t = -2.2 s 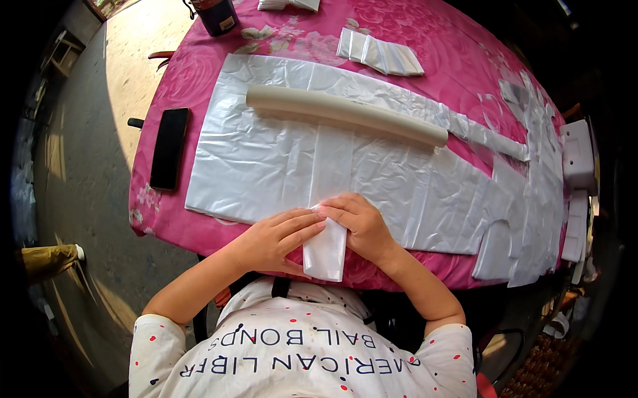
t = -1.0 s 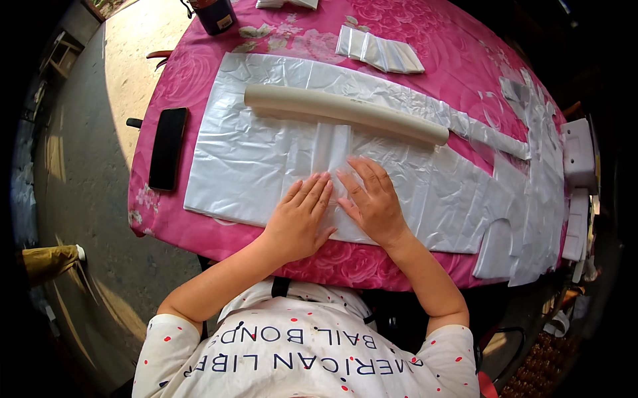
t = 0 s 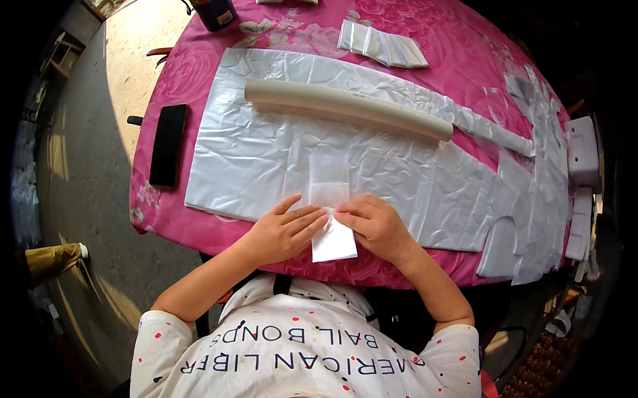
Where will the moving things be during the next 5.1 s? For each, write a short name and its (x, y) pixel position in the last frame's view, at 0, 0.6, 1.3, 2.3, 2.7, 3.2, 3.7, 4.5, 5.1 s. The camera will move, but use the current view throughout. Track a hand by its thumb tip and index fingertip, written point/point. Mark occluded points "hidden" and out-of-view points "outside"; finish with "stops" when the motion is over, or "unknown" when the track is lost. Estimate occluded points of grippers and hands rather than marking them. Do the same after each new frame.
white plastic pipe: (350, 103) (350, 103) (350, 103) (350, 103) (350, 103) (350, 103) (350, 107) (427, 179) (431, 186)
folded translucent plastic bag: (331, 209) (331, 190) (337, 184) (273, 237) (258, 269) (410, 52) stops
translucent plastic bag: hidden hidden hidden hidden hidden hidden hidden (382, 155) (449, 189)
left hand: (307, 234)/(326, 217) (309, 214)/(316, 190) (354, 211)/(335, 157) (253, 271)/(262, 272) (256, 275)/(254, 265) (282, 267)/(283, 241) (280, 260)/(285, 236) (408, 240)/(428, 188) (413, 243)/(433, 197)
right hand: (351, 223)/(339, 217) (348, 200)/(349, 203) (346, 189)/(350, 196) (253, 245)/(254, 199) (262, 267)/(257, 253) (416, 49)/(419, 48) (402, 141)/(406, 114) (455, 208)/(466, 185) (516, 227)/(519, 229)

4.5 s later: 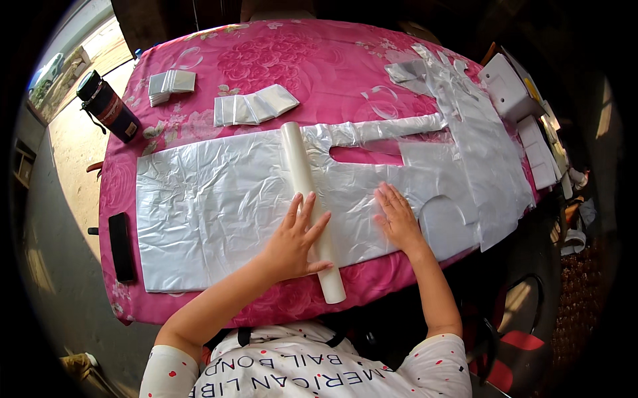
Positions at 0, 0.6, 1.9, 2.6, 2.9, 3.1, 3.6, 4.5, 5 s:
white plastic pipe: (311, 209) (320, 213) (332, 210) (315, 214) stops
translucent plastic bag: (274, 204) (353, 204) (264, 225) (243, 226) (247, 213) (240, 216) (292, 207) (285, 200) (293, 191)
left hand: (331, 265)/(328, 213) (336, 266)/(335, 219) (179, 217)/(173, 201) (192, 241)/(178, 216) (209, 242)/(184, 216) (210, 245)/(183, 218) (201, 242)/(183, 211) (312, 242)/(305, 211) unknown
right hand: (375, 216)/(377, 191) (456, 199)/(461, 200) (336, 293)/(351, 286) (278, 255)/(301, 246) (198, 212)/(219, 209) (242, 198)/(253, 206) (476, 179)/(475, 184) (313, 174)/(322, 182) (437, 105)/(432, 96)

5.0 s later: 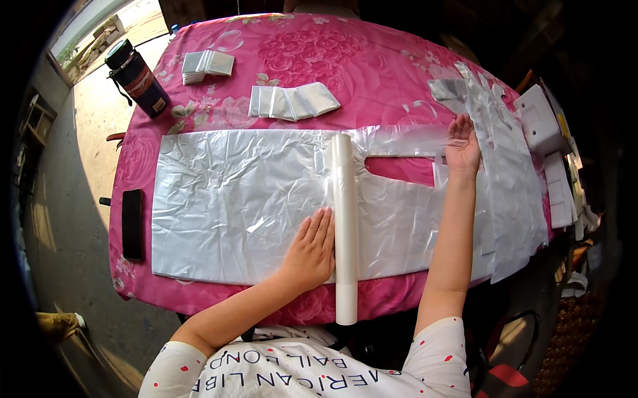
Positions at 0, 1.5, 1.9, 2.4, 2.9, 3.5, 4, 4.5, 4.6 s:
white plastic pipe: (346, 227) (346, 227) (346, 227) (298, 230) (205, 231) (170, 220) (179, 225) (220, 268) (223, 280)
translucent plastic bag: (319, 194) (290, 207) (267, 215) (254, 209) (220, 212) (185, 206) (197, 198) (235, 246) (238, 244)
right hand: (473, 129)/(469, 120) (510, 142)/(471, 129) (356, 254)/(366, 212) (285, 285)/(271, 245) (230, 248)/(214, 222) (161, 210)/(167, 173) (163, 209)/(173, 191) (241, 176)/(248, 170) (270, 153)/(272, 152)

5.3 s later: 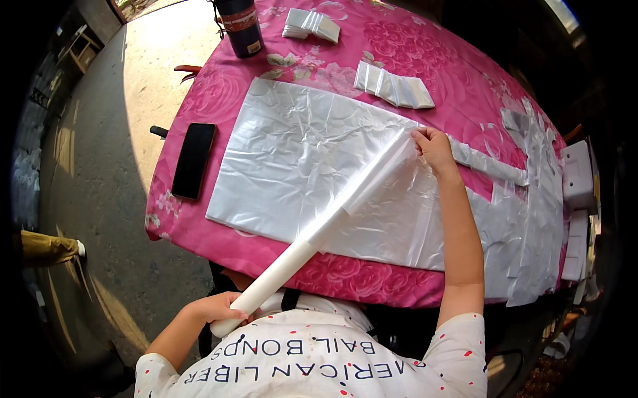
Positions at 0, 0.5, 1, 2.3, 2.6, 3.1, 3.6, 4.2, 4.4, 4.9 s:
white plastic pipe: (297, 253) (338, 232) (353, 211) (388, 129) stops
translucent plastic bag: (361, 187) (362, 193) (361, 183) (354, 204) (359, 193) (359, 185) (363, 183) (356, 219) (357, 207) (355, 204)
left hand: (248, 318)/(258, 308) (293, 239)/(304, 213) (344, 287)/(360, 244) (329, 248)/(349, 223) (341, 215)/(344, 191) (350, 228)/(352, 188) (337, 214)/(353, 192) (335, 244)/(349, 229) (340, 222)/(337, 197) (340, 218)/(325, 181)
right hand: (411, 131)/(410, 136) (394, 130)/(393, 134) (382, 195)/(392, 161) (359, 231)/(352, 217) (366, 217)/(365, 209) (366, 209)/(376, 195) (376, 205)/(366, 191) (370, 242)/(367, 230) (367, 216)/(370, 224) (362, 207)/(371, 223)

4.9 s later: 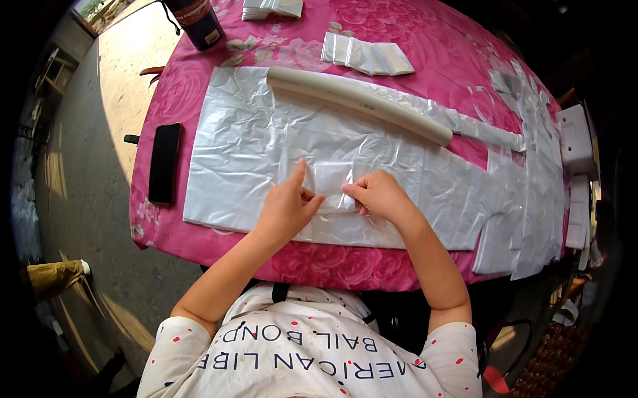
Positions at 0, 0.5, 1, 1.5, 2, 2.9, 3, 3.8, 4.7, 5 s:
white plastic pipe: (362, 101) (362, 101) (362, 101) (362, 101) (362, 101) (385, 142) (375, 166) (390, 186) (398, 186) (406, 189)
translucent plastic bag: (335, 186) (342, 186) (332, 186) (248, 279) (345, 102) (412, 66) stops
translucent plastic bag: hidden hidden hidden hidden hidden (371, 178) (371, 178) (403, 184) (327, 176) (329, 168)
left hand: (321, 203)/(301, 164) (359, 225)/(335, 167) (320, 239)/(312, 198) (248, 283)/(254, 283) (254, 260)/(252, 237) (324, 233)/(335, 202) (339, 220)/(348, 182) (390, 223)/(401, 181) (259, 169)/(259, 160) (238, 151)/(234, 123)
right hand: (344, 189)/(355, 205) (345, 188)/(353, 204) (323, 189)/(327, 157) (241, 299)/(228, 254) (361, 103)/(359, 99) (402, 197)/(411, 170) (384, 224)/(392, 197) (499, 199)/(506, 197) (374, 272)/(402, 253) (381, 272)/(402, 266)

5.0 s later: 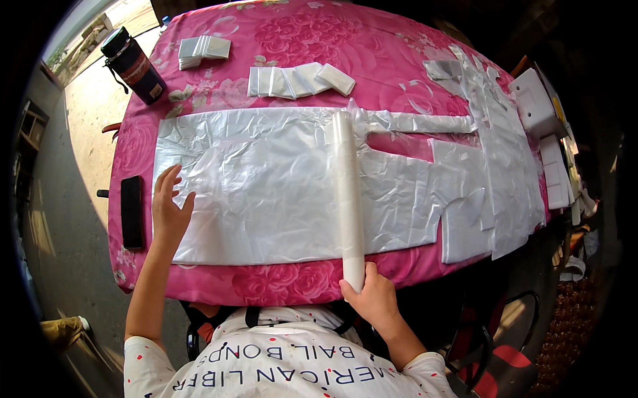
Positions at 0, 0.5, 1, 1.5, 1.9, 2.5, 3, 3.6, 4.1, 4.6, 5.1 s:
white plastic pipe: (349, 199) (349, 207) (349, 205) (349, 205) (349, 205) (337, 208) (231, 210) (177, 207) (173, 216) (196, 214) (227, 235)
translucent plastic bag: (274, 194) (289, 185) (291, 176) (282, 162) (265, 170) (282, 192) (222, 196) (180, 188) (167, 191) (192, 188) (230, 209)
left hand: (188, 193)/(181, 169) (337, 226)/(336, 194) (338, 227)/(332, 195) (341, 225)/(337, 195) (316, 201)/(318, 172) (279, 120)/(293, 123) (142, 256)/(153, 243) (198, 288)/(163, 265) (164, 314)/(201, 294) (199, 310)/(225, 288) (208, 270)/(232, 284)
right hand: (341, 282)/(363, 272) (343, 283)/(363, 275) (364, 116)/(346, 123) (202, 148)/(207, 130) (263, 219)/(259, 174) (331, 231)/(325, 194) (246, 238)/(232, 209) (148, 209)/(140, 185) (147, 189)/(157, 171) (171, 199)/(181, 180) (207, 213)/(219, 198)

